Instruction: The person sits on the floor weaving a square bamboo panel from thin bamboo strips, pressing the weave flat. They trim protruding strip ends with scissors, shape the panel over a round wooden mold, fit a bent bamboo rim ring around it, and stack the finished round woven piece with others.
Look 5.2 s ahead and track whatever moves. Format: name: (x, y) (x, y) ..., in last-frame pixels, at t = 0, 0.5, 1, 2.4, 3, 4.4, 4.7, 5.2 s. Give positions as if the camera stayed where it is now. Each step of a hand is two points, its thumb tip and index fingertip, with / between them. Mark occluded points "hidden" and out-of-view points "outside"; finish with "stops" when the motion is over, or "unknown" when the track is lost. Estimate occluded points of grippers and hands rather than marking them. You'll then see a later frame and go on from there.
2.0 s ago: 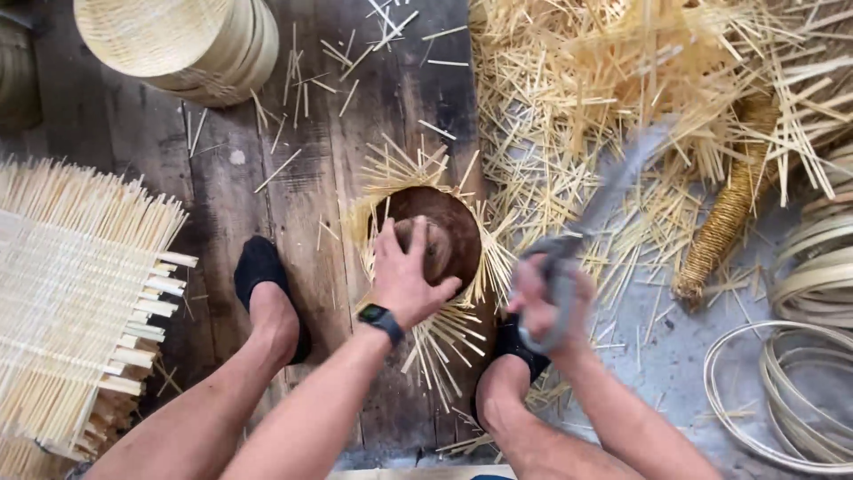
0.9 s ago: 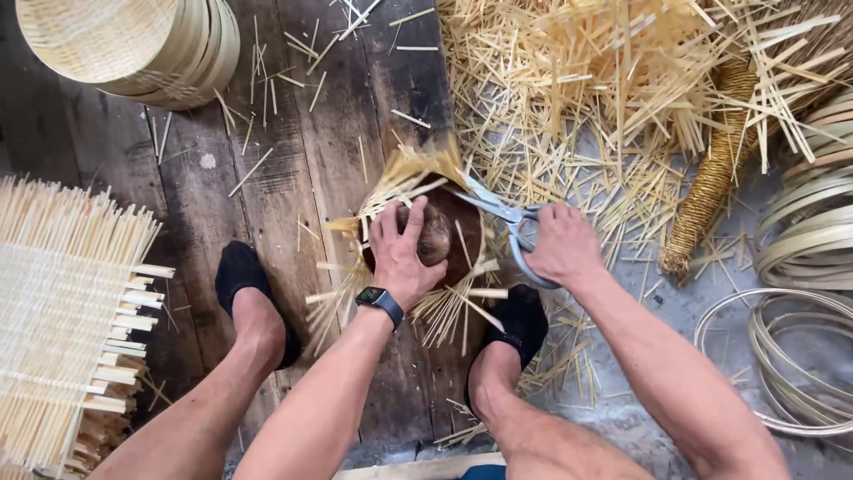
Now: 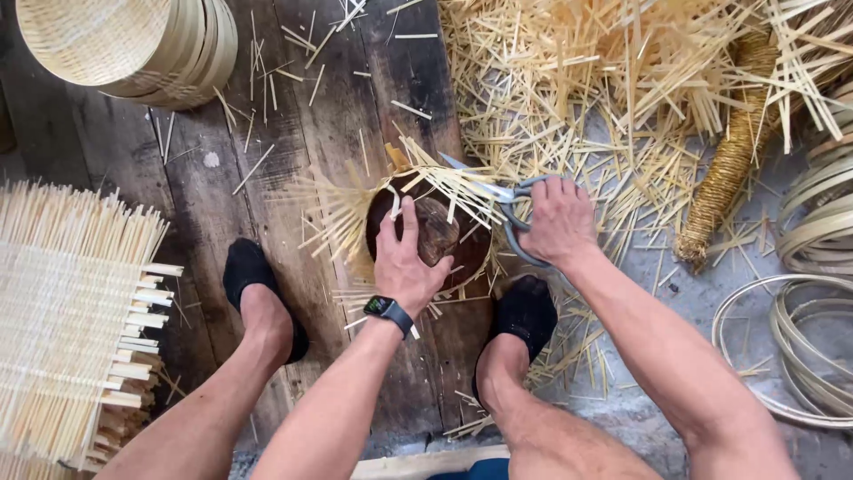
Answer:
large gray metal scissors: (507, 197) (505, 197) (511, 196) (516, 214) (478, 197) (499, 208) stops
round dark wooden mold: (429, 236) (428, 228) (428, 236) (423, 242) (418, 240) (426, 249) stops
round woven bamboo tray: (426, 237) (424, 231) (424, 237) (420, 244) (418, 240) (424, 251) stops
left hand: (448, 259)/(397, 196) (455, 245)/(386, 195) (449, 270)/(420, 198) (445, 257)/(397, 188) (422, 216)/(339, 161) (432, 293)/(450, 226) (444, 285)/(445, 224) (421, 298)/(454, 244)
right hand: (525, 220)/(544, 197) (538, 199)/(547, 186) (541, 208)/(550, 198) (536, 230)/(545, 214) (525, 220)/(532, 202) (531, 230)/(544, 207) (519, 232)/(539, 198) (524, 225)/(542, 209)

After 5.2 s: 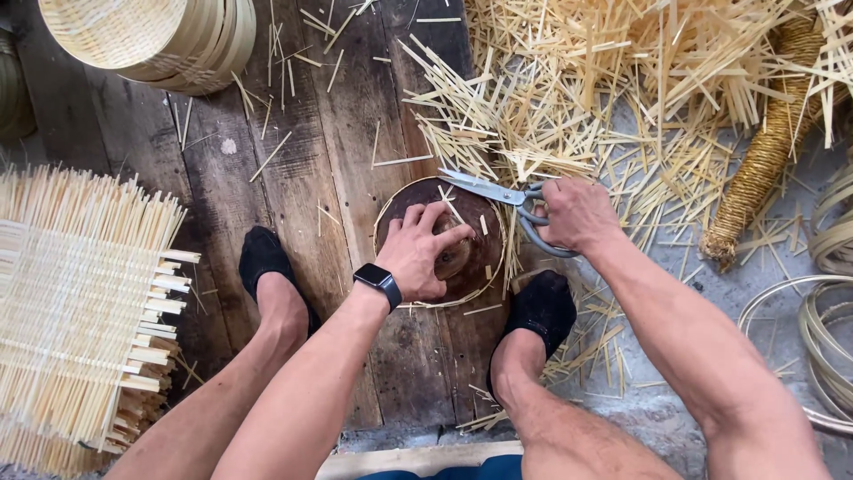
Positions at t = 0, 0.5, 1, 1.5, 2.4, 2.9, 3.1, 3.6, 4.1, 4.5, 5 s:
large gray metal scissors: (517, 199) (605, 176) stops
round dark wooden mold: (443, 243) (445, 248) (449, 256) (449, 249) (453, 213) (484, 244) (477, 251) (601, 239) (595, 240) (608, 237) (472, 235)
round woven bamboo tray: (440, 243) (445, 248) (450, 256) (449, 250) (407, 198) (461, 220) (438, 226) (400, 226) (148, 7) outside (103, 33)
left hand: (433, 286)/(468, 232) (435, 179)/(424, 173) (447, 182)/(436, 178) (394, 234)/(389, 231) (405, 262)/(392, 220) (417, 241)/(434, 217) (402, 224)/(407, 211) (447, 267)/(428, 228) (188, 108)/(210, 87) (139, 71)/(154, 56) (404, 210)/(415, 210)
right hand: (540, 215)/(559, 200) (551, 226)/(569, 204) (503, 239)/(512, 236) (507, 250)/(512, 250) (479, 254)/(521, 192) (490, 278)/(509, 225) (498, 282)/(516, 232) (651, 264)/(621, 230) (645, 264)/(620, 234) (646, 258)/(640, 224) (530, 229)/(498, 206)

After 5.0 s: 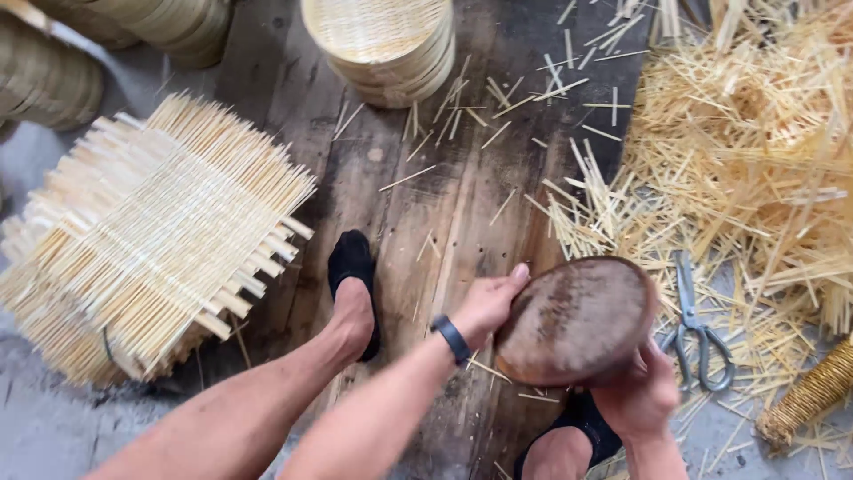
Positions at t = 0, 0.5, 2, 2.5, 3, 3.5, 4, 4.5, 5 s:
round dark wooden mold: (576, 323) (525, 298) hidden hidden hidden hidden hidden hidden hidden
square woven bamboo panel: (167, 229) (159, 218) (522, 293) (528, 287) (524, 289) (527, 288) (554, 240) (225, 239) (225, 239)
square woven bamboo panel: hidden hidden hidden hidden hidden hidden (537, 330) (536, 288) (533, 302)
left hand: (516, 270)/(519, 273) (297, 231)/(305, 223) (527, 393)/(520, 353) (489, 330)/(461, 281) (485, 400)/(519, 365) (485, 395)/(512, 391) (485, 273)/(488, 268) (424, 258)/(427, 231) (478, 311)/(451, 269)
right hand: (650, 347)/(612, 309) (593, 342)/(580, 341) (605, 338)/(609, 314) (566, 344)/(601, 325) (592, 346)/(612, 338) (610, 346)/(616, 344) (714, 373)/(720, 358) (554, 357)/(595, 330) (543, 353)/(588, 317)

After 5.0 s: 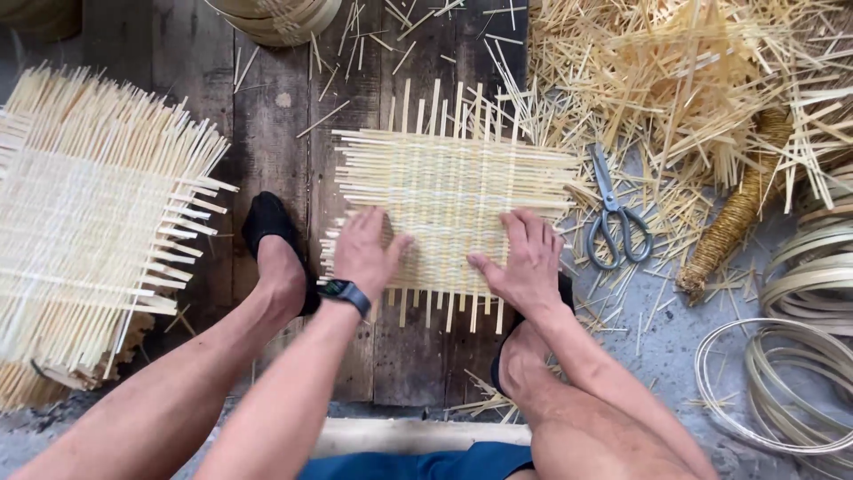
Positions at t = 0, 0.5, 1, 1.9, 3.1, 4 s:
bamboo rim ring: hidden hidden hidden (819, 371) (823, 252) (533, 341)
left hand: (407, 238)/(373, 204) (414, 245)/(380, 214) (415, 244)/(378, 216) (434, 292)/(458, 234) (619, 304)/(663, 244) (467, 173)/(484, 254)
right hand: (473, 260)/(506, 217) (472, 263)/(511, 219) (471, 262)/(512, 223) (482, 264)/(522, 224) (804, 351)/(815, 325) (493, 275)/(493, 255)

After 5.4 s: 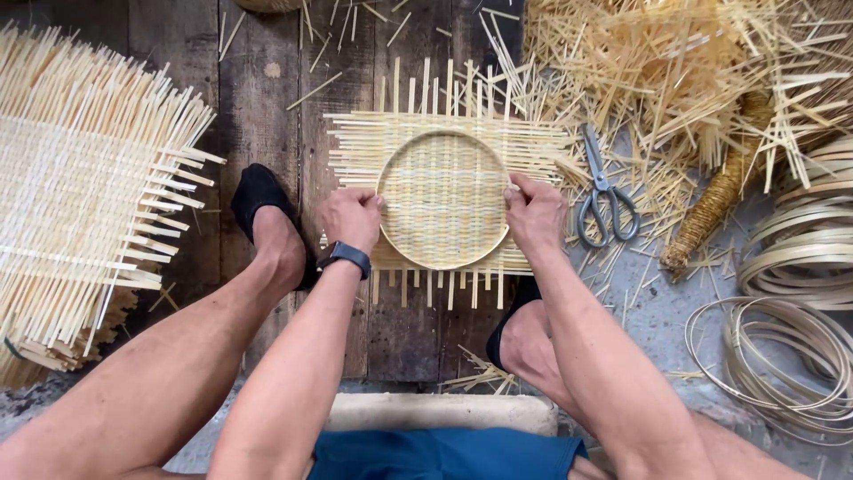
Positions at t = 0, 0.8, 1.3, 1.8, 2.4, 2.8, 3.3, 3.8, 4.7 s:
large gray metal scissors: (601, 184) (601, 184) (601, 184) (601, 184) (601, 184) (601, 184) (601, 184) (573, 200) (523, 207)
round dark wooden mold: hidden hidden hidden (539, 253) hidden hidden hidden (469, 182) (462, 168)
square woven bamboo panel: (444, 189) (444, 189) (444, 189) (445, 173) (443, 186) (443, 191) (491, 137) (474, 183) (467, 164)
bamboo rim ring: (444, 200) (443, 191) (448, 198) (449, 198) (445, 202) (441, 207) (472, 154) (451, 192) (448, 178)
left hand: (376, 193)/(373, 192) (379, 197)/(373, 193) (382, 198)/(373, 194) (427, 146)/(419, 128) (446, 132)/(443, 138) (439, 127)/(428, 144) (462, 177)/(455, 158) (442, 235)/(463, 168) (473, 202)/(457, 142)
right hand: (509, 189)/(514, 173) (507, 183)/(514, 178) (511, 187)/(514, 184) (416, 251)/(434, 196) (449, 145)/(453, 126) (467, 127)/(467, 133) (667, 191)/(667, 201) (566, 240)/(588, 226) (534, 225)/(546, 224)

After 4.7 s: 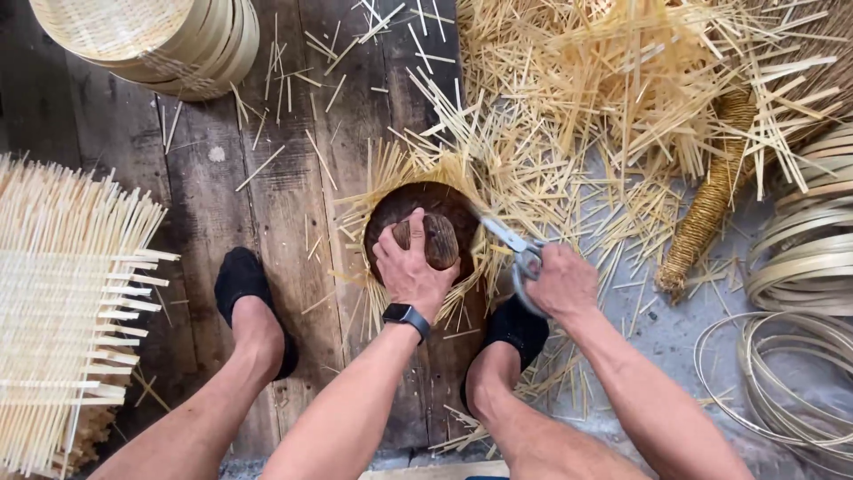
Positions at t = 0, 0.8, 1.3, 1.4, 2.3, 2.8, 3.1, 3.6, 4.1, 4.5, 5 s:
large gray metal scissors: (520, 247) (509, 228) (517, 229) (515, 227) (485, 222) (487, 220) (501, 220) (490, 233) (497, 237) (486, 233) (493, 240)
round dark wooden mold: (424, 240) (434, 253) (433, 253) (433, 252) (428, 261) (425, 264) (421, 265) (425, 272) (422, 270) (421, 276) (417, 277)
square woven bamboo panel: (421, 243) (429, 254) (427, 255) (428, 254) (424, 261) (421, 264) (418, 266) (422, 272) (419, 270) (418, 276) (415, 277)
bamboo rim ring: (422, 241) (430, 255) (428, 255) (429, 254) (423, 261) (421, 264) (418, 266) (421, 272) (418, 270) (418, 276) (415, 277)
left hand: (453, 261)/(418, 209) (442, 296)/(444, 222) (444, 288)/(445, 222) (440, 294)/(452, 230) (421, 303)/(453, 252) (435, 297)/(443, 238) (440, 293)/(423, 232) (431, 307)/(442, 246) (438, 302)/(419, 233) (430, 319)/(437, 241) (418, 322)/(445, 266)
right hand: (533, 267)/(549, 261) (541, 239)/(550, 234) (540, 235)/(552, 229) (525, 242)/(548, 224) (510, 237)/(529, 215) (516, 236)/(526, 221) (512, 244)/(537, 218) (508, 248)/(527, 229) (519, 250)/(529, 229) (515, 244)/(524, 230) (521, 248)/(528, 239)

